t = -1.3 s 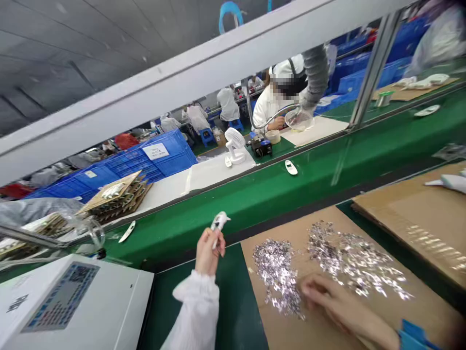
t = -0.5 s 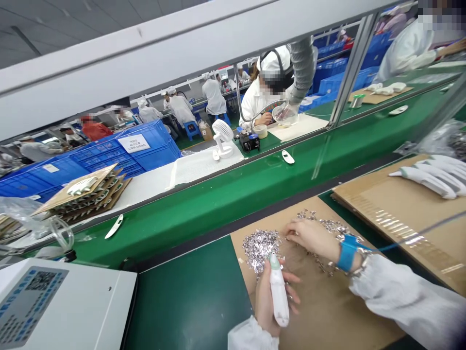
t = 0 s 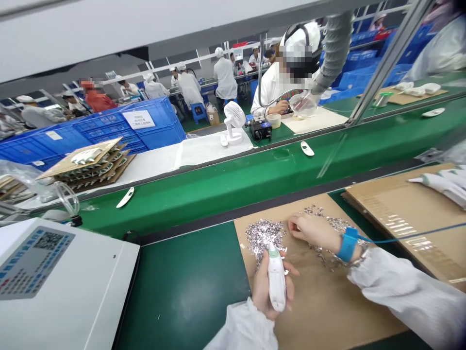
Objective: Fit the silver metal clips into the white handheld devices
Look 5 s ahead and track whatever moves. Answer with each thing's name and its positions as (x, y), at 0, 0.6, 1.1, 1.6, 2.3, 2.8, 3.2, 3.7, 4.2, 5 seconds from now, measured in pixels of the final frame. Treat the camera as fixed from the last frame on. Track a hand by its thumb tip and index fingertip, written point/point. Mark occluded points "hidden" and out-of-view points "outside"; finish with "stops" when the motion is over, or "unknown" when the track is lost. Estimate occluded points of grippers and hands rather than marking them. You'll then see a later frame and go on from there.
white handheld device shell: (276, 279) (302, 288) (302, 290) (306, 294) (304, 291) (300, 276) (301, 280) stops
screwdriver with pale yellow handle: hidden (321, 270) (321, 278) (324, 283) hidden hidden hidden (338, 284) (333, 279) (324, 268)
left hand: (266, 249)/(287, 254) (289, 259)/(320, 275) (289, 260)/(319, 279) (292, 262)/(327, 290) (291, 261)/(313, 265) (291, 251)/(306, 251) (291, 252)/(307, 252) (292, 253)/(307, 254) (293, 254)/(309, 255) (292, 253)/(306, 257)
right hand: (295, 230)/(294, 233) (300, 271)/(301, 269) (298, 275)/(301, 276) (306, 280)/(307, 287) (313, 292)/(298, 286) (326, 248)/(328, 253) (329, 253)/(330, 256) (315, 280)/(309, 283) (316, 281)/(307, 281) (380, 253)/(379, 295)

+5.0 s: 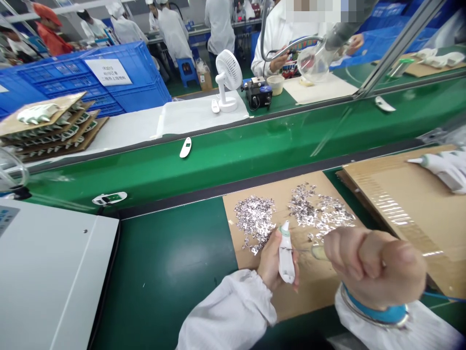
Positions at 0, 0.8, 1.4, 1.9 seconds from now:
screwdriver with pale yellow handle: (317, 252) (311, 254) (308, 251) (306, 253)
left hand: (280, 230)/(292, 233) (278, 230)/(298, 243) (278, 229)/(292, 233) (280, 229)/(298, 239)
right hand: (395, 242)/(376, 281) (363, 246)/(357, 286) (374, 256)/(361, 291) (352, 253)/(349, 288)

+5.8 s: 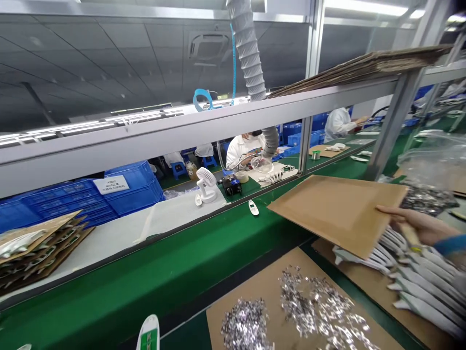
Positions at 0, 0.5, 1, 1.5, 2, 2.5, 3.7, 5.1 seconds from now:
white handheld device shell: hidden hidden (249, 339) outside outside outside outside outside

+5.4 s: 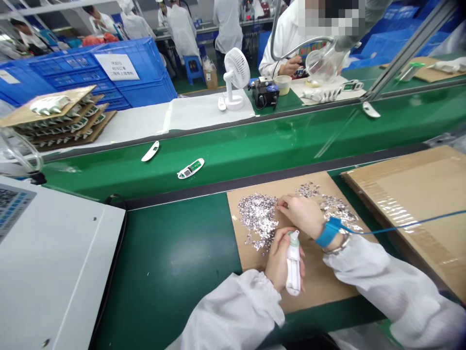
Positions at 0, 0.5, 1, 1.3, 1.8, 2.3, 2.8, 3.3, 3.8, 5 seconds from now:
white handheld device shell: (293, 264) (292, 262) (290, 258) (293, 259) (293, 258) (291, 260) (296, 269) (299, 273) stops
white handheld device shell: (191, 168) (191, 168) (191, 168) (191, 168) (191, 168) (191, 168) (191, 168) (250, 157) (207, 212) (202, 213)
screwdriver with pale yellow handle: hidden hidden (321, 223) (314, 253) (321, 253) (322, 241) hidden hidden hidden (283, 205)
left hand: (289, 234)/(296, 230) (289, 232)/(295, 229) (283, 229)/(289, 227) (285, 231)/(289, 229) (285, 231)/(289, 227) (281, 230)/(290, 226) (290, 239)/(295, 241) (297, 243)/(301, 243) (296, 242)/(302, 243) (302, 243)/(305, 245)
right hand: (280, 206)/(282, 209) (278, 205)/(278, 209) (296, 221)/(294, 224) (291, 248)/(291, 254) (297, 248)/(294, 247) (302, 233)/(300, 235) (278, 223)/(277, 226) (265, 166)/(260, 154) (204, 211)/(213, 209) (275, 210)/(271, 210)

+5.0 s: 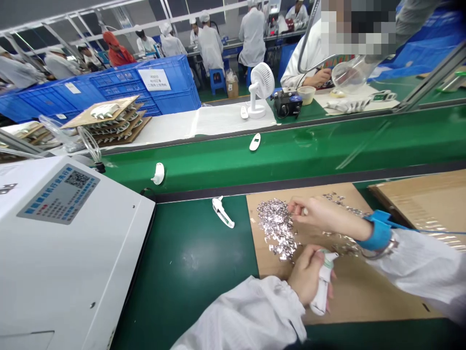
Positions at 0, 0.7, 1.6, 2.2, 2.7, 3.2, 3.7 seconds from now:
white handheld device shell: (323, 284) (324, 285) (318, 277) (314, 271) (313, 268) stops
screwdriver with pale yellow handle: (305, 211) hidden hidden hidden (385, 273) (357, 258) (354, 267)
left hand: (325, 252)/(327, 255) (326, 253)/(328, 257) (314, 244)/(320, 246) (307, 239)/(313, 238) (308, 238)/(311, 240) (310, 238)/(312, 240) (312, 237)/(314, 244)
right hand: (296, 215)/(291, 215) (300, 231)/(299, 235) (311, 226)/(311, 229) (315, 261)/(311, 265) (404, 229)/(413, 266) (441, 236)/(429, 283) (420, 271)/(418, 315)

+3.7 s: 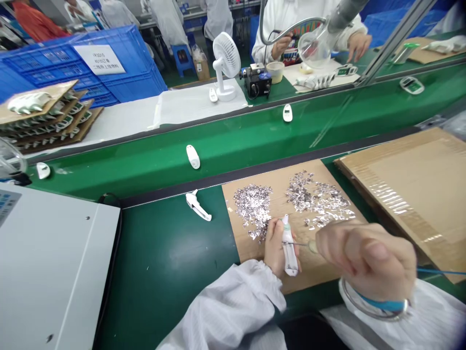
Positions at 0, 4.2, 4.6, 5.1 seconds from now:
white handheld device shell: (289, 246) outside stops
white handheld device shell: (193, 157) (257, 145) (255, 153) (291, 242)
left hand: (283, 219)/(286, 224) (297, 234)/(299, 236) (290, 228)/(298, 232) (297, 226)/(301, 218)
right hand: (365, 243)/(364, 281) (264, 147)/(269, 144) (266, 162)/(262, 161) (299, 206)/(297, 207)

